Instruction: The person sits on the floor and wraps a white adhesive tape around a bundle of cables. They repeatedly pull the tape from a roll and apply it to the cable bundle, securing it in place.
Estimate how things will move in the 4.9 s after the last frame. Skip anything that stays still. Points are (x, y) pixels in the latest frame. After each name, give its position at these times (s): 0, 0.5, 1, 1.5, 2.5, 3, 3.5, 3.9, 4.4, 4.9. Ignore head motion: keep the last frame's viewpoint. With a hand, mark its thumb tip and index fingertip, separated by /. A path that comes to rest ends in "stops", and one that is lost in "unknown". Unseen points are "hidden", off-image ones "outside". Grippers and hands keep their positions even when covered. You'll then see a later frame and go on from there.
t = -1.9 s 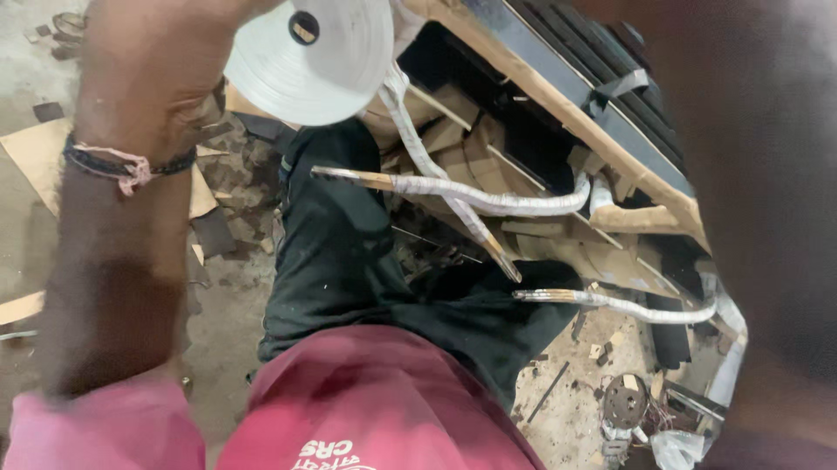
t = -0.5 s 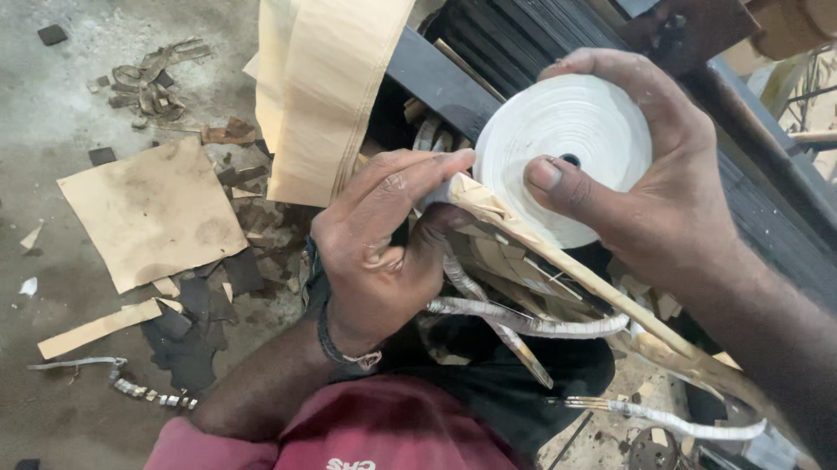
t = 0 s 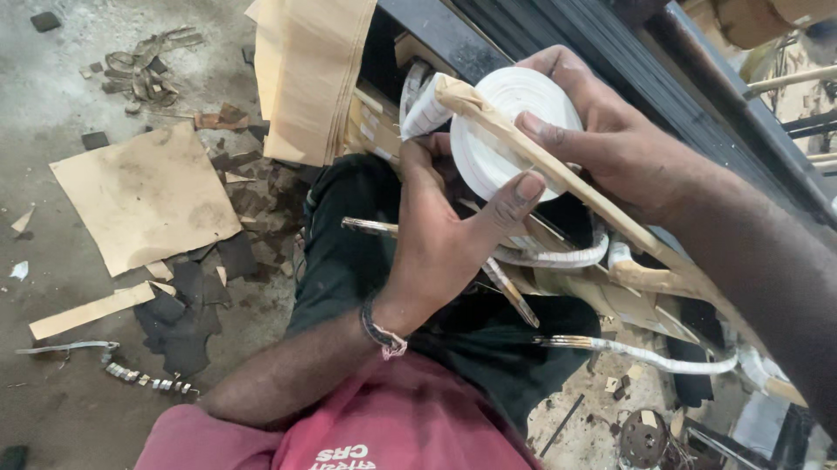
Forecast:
roll of white tape: (517, 134) (435, 188) (370, 50) (523, 17) (524, 111) (440, 186) (426, 115) (552, 18) outside (580, 36)
left hand: (535, 176)/(470, 143) (424, 162)/(399, 177) outside (436, 100)/(447, 64) (535, 183)/(496, 136) (449, 191)/(415, 166) (494, 154)/(392, 81) (483, 111)/(480, 88) (470, 75)/(461, 27) (484, 79)/(473, 76)
right hand: (528, 129)/(512, 86) (552, 91)/(553, 46) (399, 80)/outside (492, 88)/outside (507, 106)/(509, 44) (563, 92)/(564, 43) (505, 144)/(475, 56) (553, 71)/(574, 19) (471, 63)/(466, 59) (541, 98)/outside

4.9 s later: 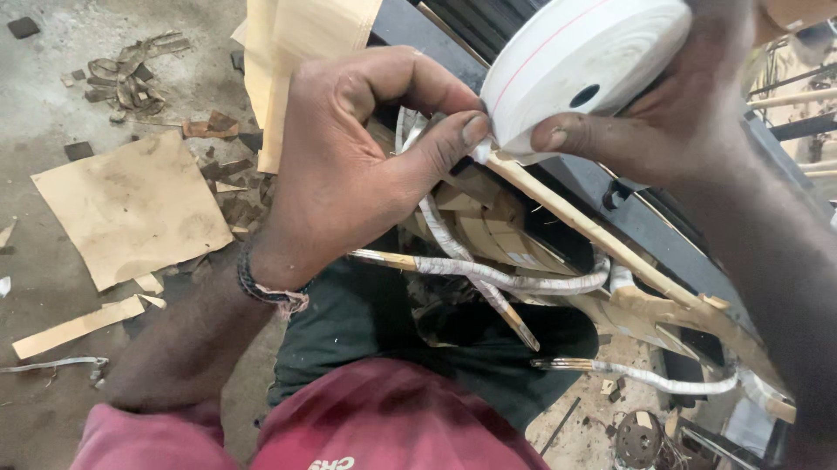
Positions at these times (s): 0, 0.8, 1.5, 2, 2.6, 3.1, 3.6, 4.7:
roll of white tape: (585, 74) (502, 156) (413, 264) (479, 230) (633, 82) (564, 110) (524, 158) (435, 296)
left hand: (481, 127)/(468, 122) (504, 199)/(468, 180) (449, 271)/(395, 233) (531, 313)/(446, 230) (492, 196)/(471, 180) (520, 200)/(476, 138) (501, 206)/(460, 174) (480, 290)/(418, 256)
right hand: (541, 136)/outside (503, 201)/(490, 143) (432, 261)/(402, 233) (513, 215)/(494, 149) (577, 130)/(590, 92) (531, 157)/(548, 103) (531, 179)/(541, 106) (421, 284)/(345, 271)

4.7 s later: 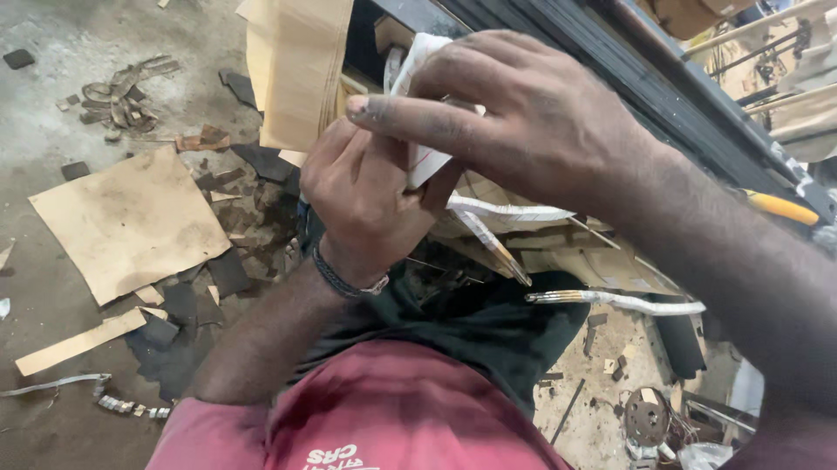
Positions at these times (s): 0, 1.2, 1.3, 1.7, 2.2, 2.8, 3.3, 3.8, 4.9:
roll of white tape: (433, 148) (523, 65) (518, 66) (461, 149) (457, 164) (518, 118) (509, 84) (527, 80) (461, 160)
left hand: (469, 140)/(416, 106) (515, 113)/(481, 64) (517, 106)/(484, 65) (479, 148)/(444, 131) (478, 164)/(432, 151) (502, 117)/(515, 77) unknown
right hand: (420, 151)/(359, 103) (510, 101)/(512, 51) (504, 106)/(508, 51) (618, 121)/(643, 75) (450, 158)/(451, 113) (476, 167)/(469, 137) (603, 105)/(560, 75) (549, 96)/(578, 58) (504, 143)/(477, 112)

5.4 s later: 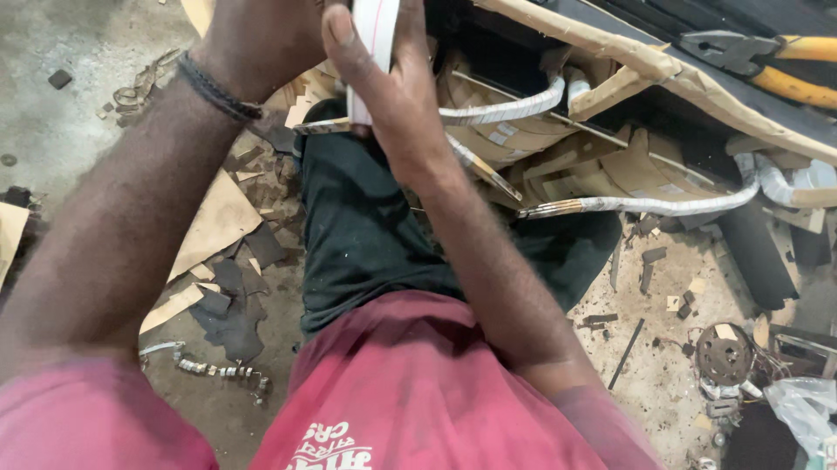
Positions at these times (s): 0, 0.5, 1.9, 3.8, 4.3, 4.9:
roll of white tape: (374, 55) (386, 61) outside outside outside (461, 56)
left hand: (339, 1)/(326, 5) outside outside (427, 15)/outside unknown
right hand: (356, 49)/outside outside (461, 4)/outside (537, 30)/(521, 4) outside (482, 55)/(489, 13)

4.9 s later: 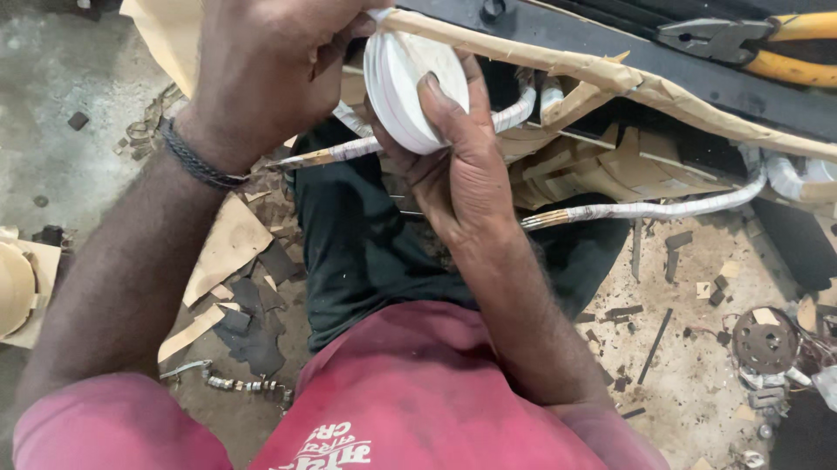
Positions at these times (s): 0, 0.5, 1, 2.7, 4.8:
roll of white tape: (416, 89) (390, 113) (412, 137) (457, 65) hidden
left hand: (329, 32)/(362, 19) (345, 48)/(352, 39) (354, 45)/outside (380, 33)/(399, 19) unknown
right hand: (433, 90)/(444, 38) (424, 74)/(372, 78) (424, 127)/(381, 116) (475, 95)/(507, 28) (535, 96)/(530, 59)

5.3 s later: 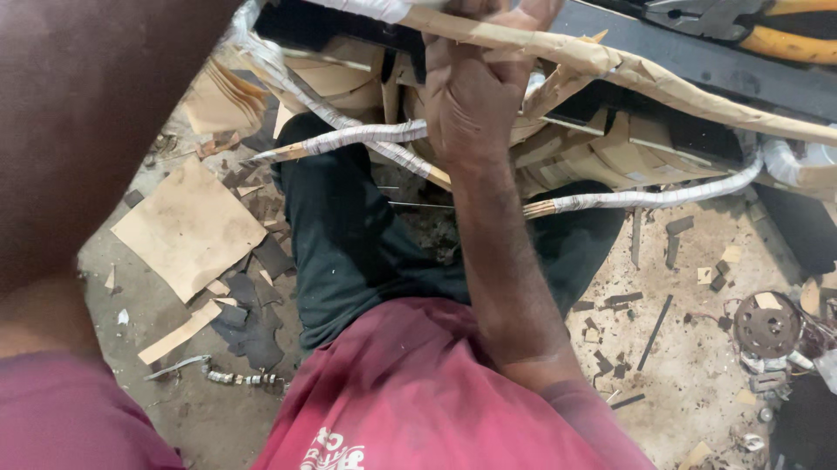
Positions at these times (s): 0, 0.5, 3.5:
roll of white tape: hidden (438, 48) (469, 47)
right hand: (465, 39)/outside (447, 88)/(512, 26) (469, 76)/(499, 28)

